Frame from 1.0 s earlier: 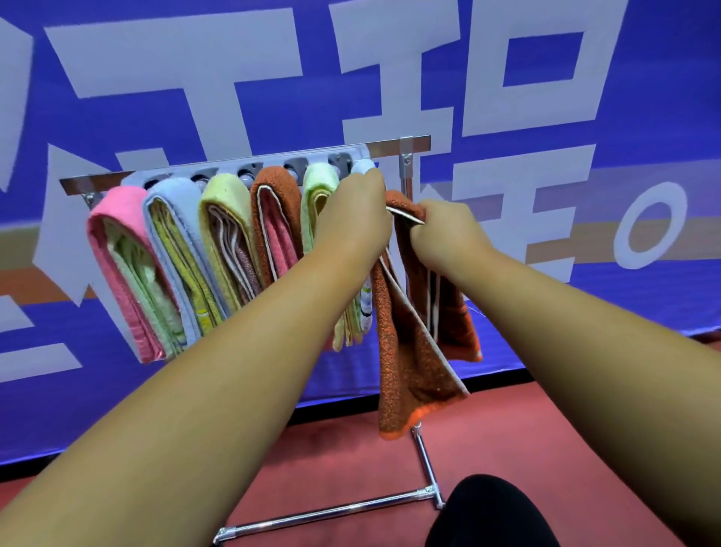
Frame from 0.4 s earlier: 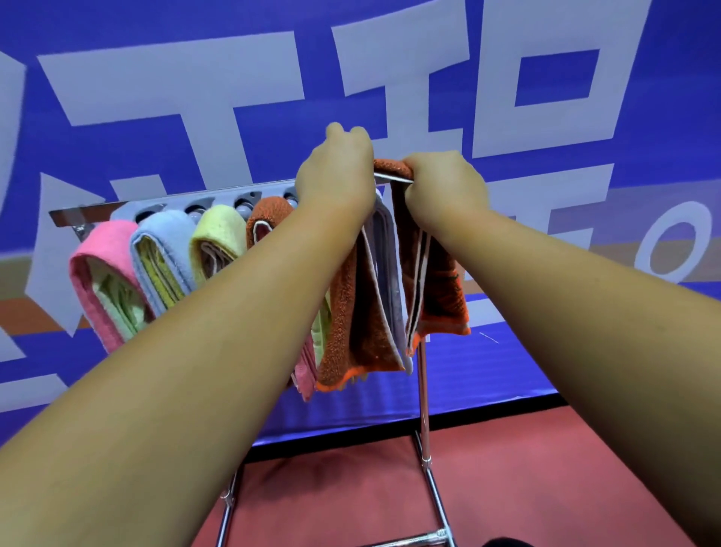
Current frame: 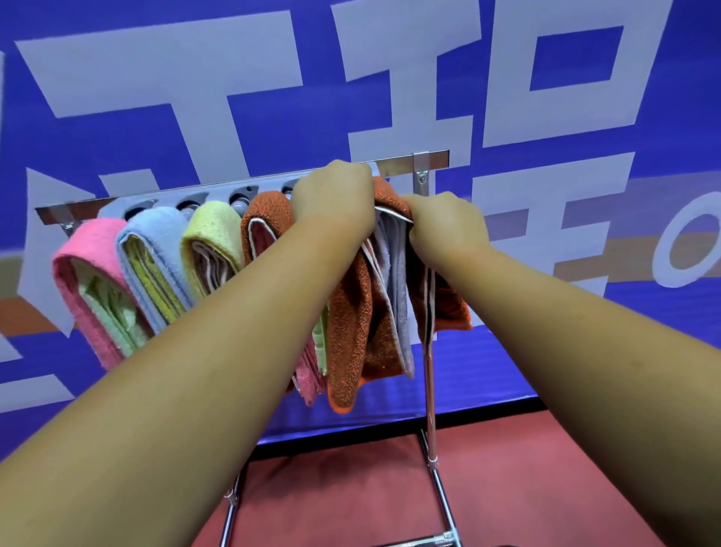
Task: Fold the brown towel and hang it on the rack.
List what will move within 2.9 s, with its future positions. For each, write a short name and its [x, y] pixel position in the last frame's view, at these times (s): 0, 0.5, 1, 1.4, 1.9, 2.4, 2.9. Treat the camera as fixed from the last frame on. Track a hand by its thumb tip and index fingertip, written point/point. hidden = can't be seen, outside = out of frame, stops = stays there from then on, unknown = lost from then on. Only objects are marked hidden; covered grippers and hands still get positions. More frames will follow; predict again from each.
brown towel with white trim: [383, 282] [380, 280] [386, 261] [393, 248] [375, 249] [379, 254] [382, 262]
left hand: [344, 200]/[356, 190] [361, 241]/[364, 245] [383, 290]/[379, 284] [394, 305]/[388, 303] [366, 317]/[364, 316] [379, 331]/[373, 324] [353, 371]/[357, 373]
right hand: [425, 218]/[406, 211] [399, 280]/[394, 268] [423, 271]/[421, 269] [448, 263]/[449, 258] [395, 311]/[415, 296] [397, 327]/[407, 307] [424, 343]/[407, 338]

